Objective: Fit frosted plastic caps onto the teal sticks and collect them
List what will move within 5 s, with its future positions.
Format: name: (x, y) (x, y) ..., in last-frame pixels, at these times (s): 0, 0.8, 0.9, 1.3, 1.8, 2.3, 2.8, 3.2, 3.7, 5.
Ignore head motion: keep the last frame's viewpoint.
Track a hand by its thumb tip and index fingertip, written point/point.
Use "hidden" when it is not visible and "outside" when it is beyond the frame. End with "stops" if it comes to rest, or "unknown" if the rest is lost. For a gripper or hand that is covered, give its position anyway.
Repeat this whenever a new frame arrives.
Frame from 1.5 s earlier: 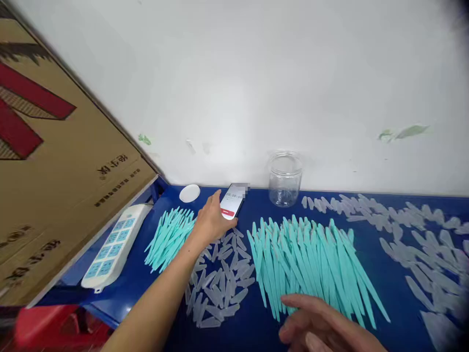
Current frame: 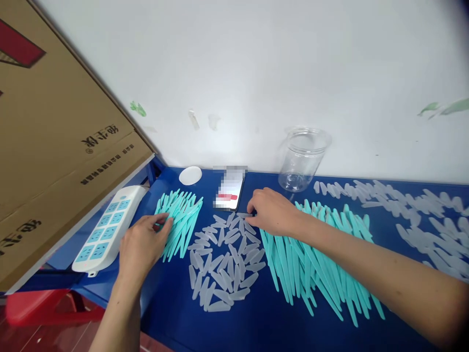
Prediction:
teal stick: hidden (266, 226) (277, 231) (282, 240) (285, 246) (298, 249) (302, 256) (286, 116) (295, 156) (300, 164)
frosted plastic cap: hidden (317, 235) (338, 248) (342, 246) (337, 249) (339, 246) (335, 250) (321, 65) (305, 137) (319, 147)
left hand: (171, 218)/(169, 217) (278, 238)/(271, 238) (296, 243)/(289, 243) (301, 245)/(301, 247) (305, 252)/(307, 253) (328, 257)/(321, 253) (354, 267)/(346, 257) (330, 98)/(303, 102) (300, 125)/(291, 124) (216, 237)/(213, 229)
right hand: (252, 217)/(255, 220) (343, 242)/(336, 250) (364, 254)/(351, 257) (374, 253)/(358, 251) (367, 253)/(351, 250) (369, 251)/(353, 239) (369, 249)/(345, 243) (368, 263)/(334, 266) (343, 277)/(332, 294) (246, 229)/(247, 220)

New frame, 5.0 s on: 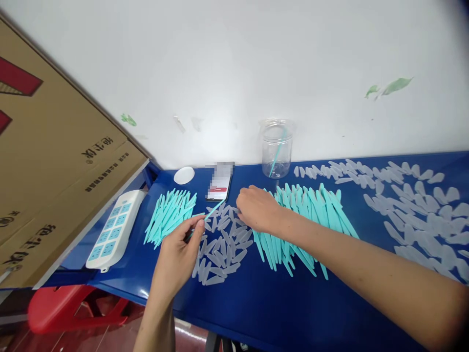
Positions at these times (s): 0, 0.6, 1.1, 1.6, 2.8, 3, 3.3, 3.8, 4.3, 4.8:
teal stick: (205, 218) (248, 212) (262, 220) (266, 203) (275, 154) stops
frosted plastic cap: hidden (281, 205) (285, 217) (292, 193) (268, 151) (265, 145) stops
teal stick: hidden hidden hidden hidden hidden hidden (173, 220) (220, 220) (256, 231) (273, 231)
frosted plastic cap: hidden hidden hidden hidden hidden hidden hidden (254, 203) (292, 214) (283, 221)
left hand: (204, 221)/(204, 218) (247, 219)/(251, 212) (265, 224)/(270, 219) (267, 211)/(259, 196) (183, 218)/(183, 216) (180, 217)/(180, 214) (180, 215)/(182, 216) (220, 221)/(221, 217) (264, 236)/(264, 231) (285, 232)/(282, 221)
right hand: (233, 215)/(235, 208) (289, 202)/(285, 207) (296, 215)/(292, 222) (306, 187)/(302, 187) (255, 177)/(259, 185) unknown

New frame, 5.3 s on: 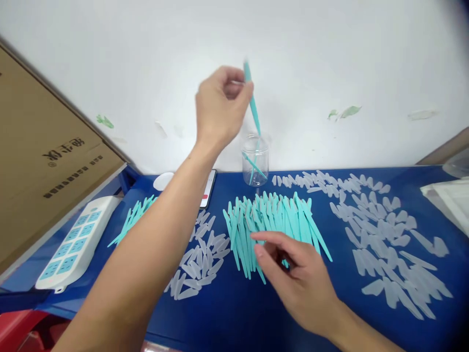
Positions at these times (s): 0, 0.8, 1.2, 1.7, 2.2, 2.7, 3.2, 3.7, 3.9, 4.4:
teal stick: (252, 100) (261, 164) hidden hidden hidden hidden hidden hidden hidden hidden
teal stick: hidden hidden hidden (148, 236) (186, 236) (209, 241) (210, 242) (214, 246) (224, 250) (243, 197)
frosted plastic cap: hidden hidden hidden hidden (224, 225) (252, 234) (253, 236) (254, 237) (250, 241) (246, 173)
left hand: (243, 79)/(243, 85) (240, 142)/(231, 151) (170, 230)/(167, 229) (161, 232)/(159, 232) (178, 242)/(178, 239) (204, 246)/(203, 245) (207, 249)/(205, 244) (209, 254)/(208, 251) (223, 253)/(222, 254) (253, 179)/(245, 176)
right hand: (253, 255)/(245, 239) (251, 266)/(240, 262) (239, 246)/(237, 252) (221, 221)/(221, 227) (229, 222)/(230, 228) (260, 235)/(259, 239) (262, 236)/(260, 239) (261, 239)/(260, 241) (259, 242)/(258, 243) (275, 221)/(270, 196)

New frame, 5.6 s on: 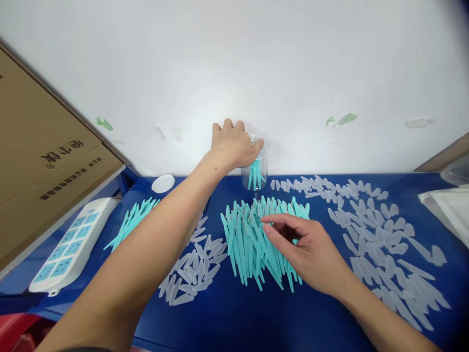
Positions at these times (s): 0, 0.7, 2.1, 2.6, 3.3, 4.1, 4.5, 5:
teal stick: hidden hidden (143, 232) (183, 227) (214, 247) (246, 237) (249, 235) (236, 243)
frosted plastic cap: hidden hidden (238, 241) (242, 237) (247, 239) (259, 226) (261, 225) (266, 222)
left hand: (264, 140)/(248, 144) (153, 224)/(152, 226) (155, 228)/(153, 231) (178, 233)/(177, 237) (212, 251)/(212, 259) (252, 237)/(249, 237) (254, 239)/(250, 245) (239, 248)/(247, 235)
right hand: (264, 226)/(258, 228) (232, 247)/(231, 247) (244, 240)/(243, 248) (249, 236)/(246, 242) (254, 237)/(251, 242) (264, 227)/(259, 220) (270, 219)/(264, 212) (272, 219)/(265, 211)

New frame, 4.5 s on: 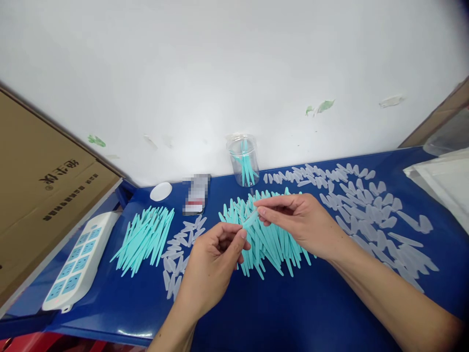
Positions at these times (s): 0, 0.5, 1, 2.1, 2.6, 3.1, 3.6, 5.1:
teal stick: (243, 228) (233, 236) (237, 238) (229, 245) (232, 247) (224, 251) (224, 249) (232, 120)
frosted plastic cap: (253, 216) (257, 213) (252, 223) (250, 233) (247, 240) (254, 228) (247, 234) (230, 95)
left hand: (248, 230)/(246, 238) (234, 240)/(242, 228) (237, 244)/(246, 232) (225, 252)/(239, 244) (237, 248)/(239, 245) (226, 257)/(231, 255) (224, 256)/(229, 261) (229, 114)/(229, 113)
right hand: (259, 209)/(255, 204) (261, 209)/(256, 203) (255, 219)/(250, 210) (252, 233)/(261, 242) (249, 239)/(259, 247) (256, 228)/(263, 235) (249, 230)/(256, 240) (239, 240)/(266, 262)

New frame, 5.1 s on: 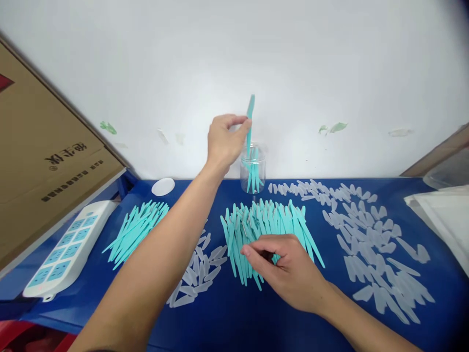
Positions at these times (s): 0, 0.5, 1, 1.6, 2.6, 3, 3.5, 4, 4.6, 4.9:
teal stick: (249, 127) (249, 168) hidden hidden hidden hidden hidden hidden hidden hidden
teal stick: hidden hidden hidden (146, 234) (217, 251) (222, 255) (223, 256) (224, 260) (233, 260) (237, 255)
frosted plastic cap: hidden hidden hidden (207, 243) (253, 228) (260, 233) (260, 236) (260, 235) (251, 245) (254, 238)
left hand: (247, 121)/(246, 121) (246, 147)/(244, 148) (154, 220)/(149, 223) (159, 231)/(153, 236) (219, 256)/(220, 245) (219, 261)/(224, 252) (223, 265)/(227, 253) (223, 267)/(229, 256) (240, 259)/(244, 253) (241, 257)/(245, 250)
right hand: (245, 247)/(270, 273) (246, 244)/(271, 266) (235, 246)/(230, 246) (219, 242)/(212, 245) (253, 221)/(256, 217) (259, 225)/(266, 230) (259, 225)/(264, 232) (258, 227)/(264, 230) (250, 236)/(259, 241) (258, 227)/(256, 236)

